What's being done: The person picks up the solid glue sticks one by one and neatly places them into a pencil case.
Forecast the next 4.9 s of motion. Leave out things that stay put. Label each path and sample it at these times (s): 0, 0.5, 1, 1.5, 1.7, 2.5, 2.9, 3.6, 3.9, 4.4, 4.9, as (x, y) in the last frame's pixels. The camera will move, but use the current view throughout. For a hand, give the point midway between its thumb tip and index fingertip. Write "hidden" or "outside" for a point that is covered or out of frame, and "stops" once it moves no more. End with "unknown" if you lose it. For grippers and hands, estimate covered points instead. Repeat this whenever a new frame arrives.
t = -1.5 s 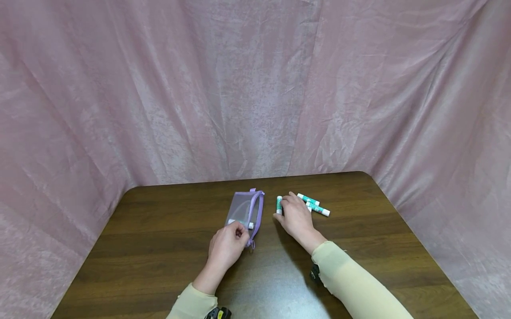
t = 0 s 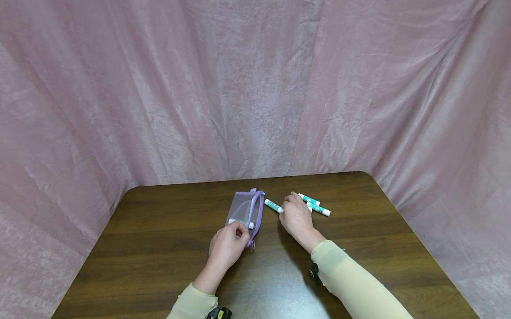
small green and white glue stick: (274, 206) (275, 203) (275, 201) (273, 205) (271, 207) (258, 214) (254, 215) (251, 215) (249, 216) (246, 217) (245, 218)
right hand: (281, 211) (283, 205) (283, 204) (280, 207) (278, 208) (265, 215) (261, 215) (257, 216) (256, 216) stops

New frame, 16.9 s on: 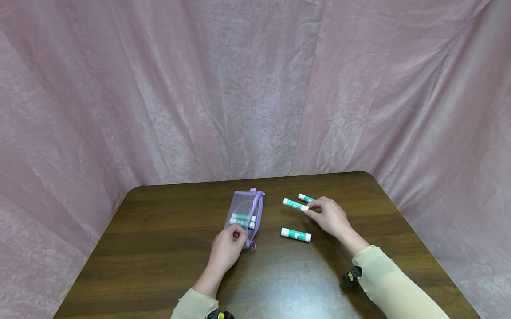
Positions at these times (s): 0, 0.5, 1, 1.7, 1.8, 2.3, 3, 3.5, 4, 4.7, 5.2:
small green and white glue stick: (296, 205) (284, 206) (273, 210) (264, 212) (263, 212) (258, 212) (253, 212) (250, 212) (247, 212) (243, 212) (242, 213)
large green and white glue stick: (295, 235) (295, 241) (294, 249) (293, 254) stops
right hand: (303, 211) (291, 212) (280, 212) (271, 213) (271, 213) (265, 214) (260, 213) (257, 214) (255, 215) stops

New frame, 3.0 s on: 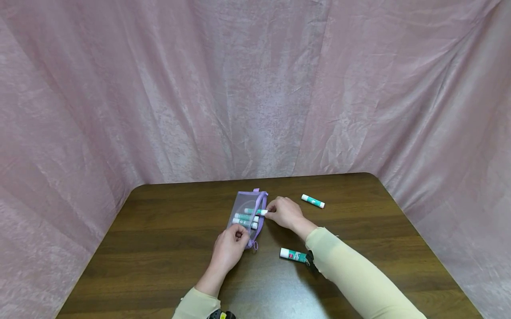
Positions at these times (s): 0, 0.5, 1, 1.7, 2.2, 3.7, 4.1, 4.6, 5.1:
small green and white glue stick: (256, 212) (253, 212) (250, 212) stops
right hand: (263, 213) (260, 214) (258, 215) (256, 215) (255, 214) (264, 213) (268, 213) (275, 216) (281, 222)

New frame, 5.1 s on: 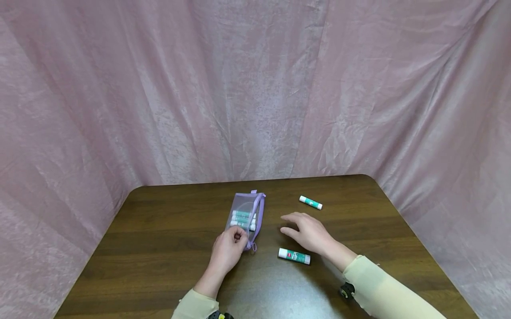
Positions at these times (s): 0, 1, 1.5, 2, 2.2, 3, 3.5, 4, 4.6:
right hand: (279, 223) (289, 235) (292, 239) (295, 244) (296, 246) (301, 252) stops

